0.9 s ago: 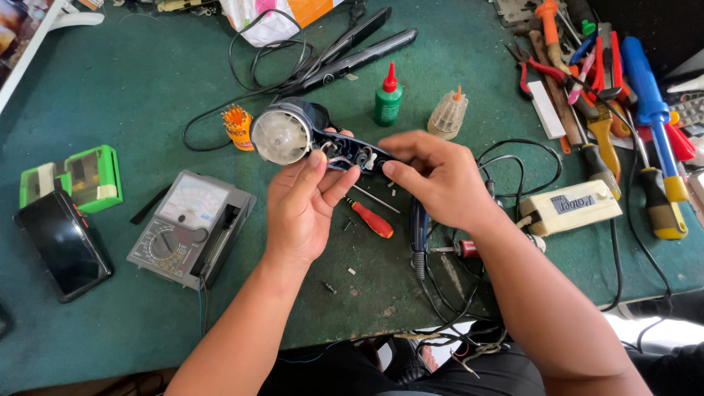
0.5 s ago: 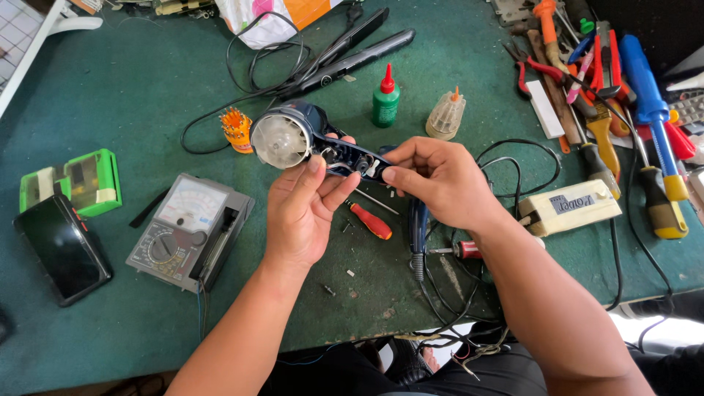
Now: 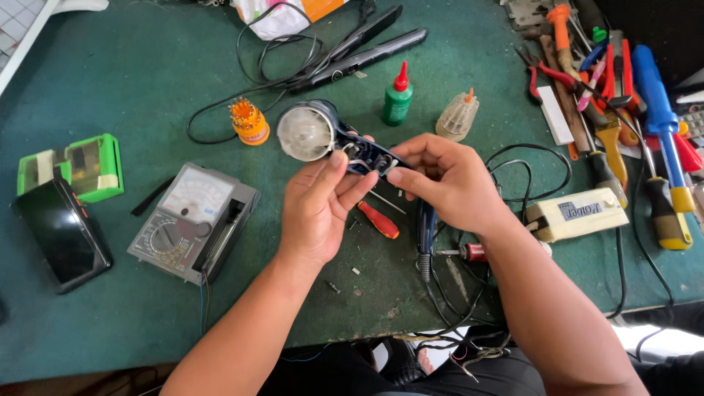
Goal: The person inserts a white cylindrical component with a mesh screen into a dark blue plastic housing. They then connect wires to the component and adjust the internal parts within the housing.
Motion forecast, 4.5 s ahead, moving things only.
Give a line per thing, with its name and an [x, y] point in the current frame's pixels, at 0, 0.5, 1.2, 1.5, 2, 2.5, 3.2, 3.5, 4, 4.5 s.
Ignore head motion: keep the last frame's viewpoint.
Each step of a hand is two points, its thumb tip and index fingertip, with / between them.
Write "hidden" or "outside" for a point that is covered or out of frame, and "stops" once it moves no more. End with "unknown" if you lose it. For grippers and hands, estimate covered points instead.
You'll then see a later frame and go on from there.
opened dark blue hair dryer body with white fan: [339, 144] [348, 146] [345, 146] [341, 142] [355, 146] [354, 153] [337, 156] [322, 152] [274, 141] [289, 140]
left hand: [341, 152]/[356, 145] [347, 158]/[361, 160] [347, 151]/[355, 158] [342, 150]/[352, 151] [351, 152]/[357, 161] [352, 154]/[366, 146] [324, 152]/[349, 135] [310, 150]/[331, 130] [265, 135]/[286, 127] [277, 130]/[302, 125]
right hand: [393, 177]/[392, 156] [397, 179]/[395, 165] [391, 178]/[390, 164] [387, 178]/[388, 164] [390, 186]/[384, 151] [386, 190]/[385, 157] [366, 189]/[383, 169] [379, 179]/[379, 162] [423, 134]/[427, 132] [407, 146]/[413, 136]

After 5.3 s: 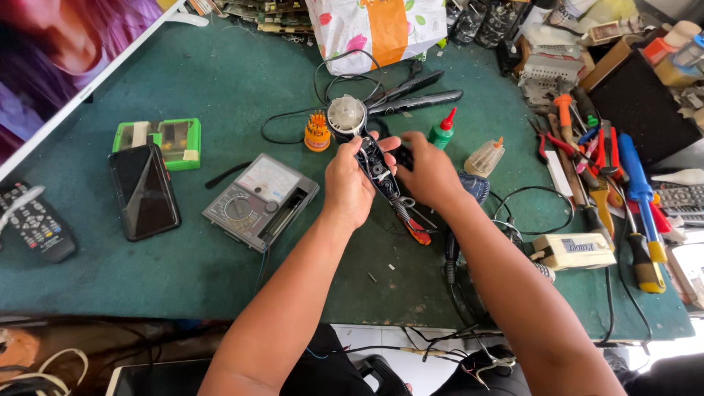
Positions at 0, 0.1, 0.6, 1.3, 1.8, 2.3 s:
opened dark blue hair dryer body with white fan: [364, 146] [363, 149] [365, 154] [376, 157] [385, 169] [387, 167]
dark blue housing cover with round grille: [394, 146] [398, 133] [434, 136] [443, 135] [435, 150] [444, 141]
left hand: [360, 138]/[377, 135] [358, 139]/[376, 134] [360, 146]/[378, 142] [372, 149]/[387, 143] [383, 159]/[394, 152] [382, 156]/[404, 154]
right hand: [397, 168]/[406, 139] [403, 160]/[414, 128] [435, 171]/[452, 150] [442, 167]/[456, 151] [435, 180]/[453, 139] [458, 155]/[444, 146]

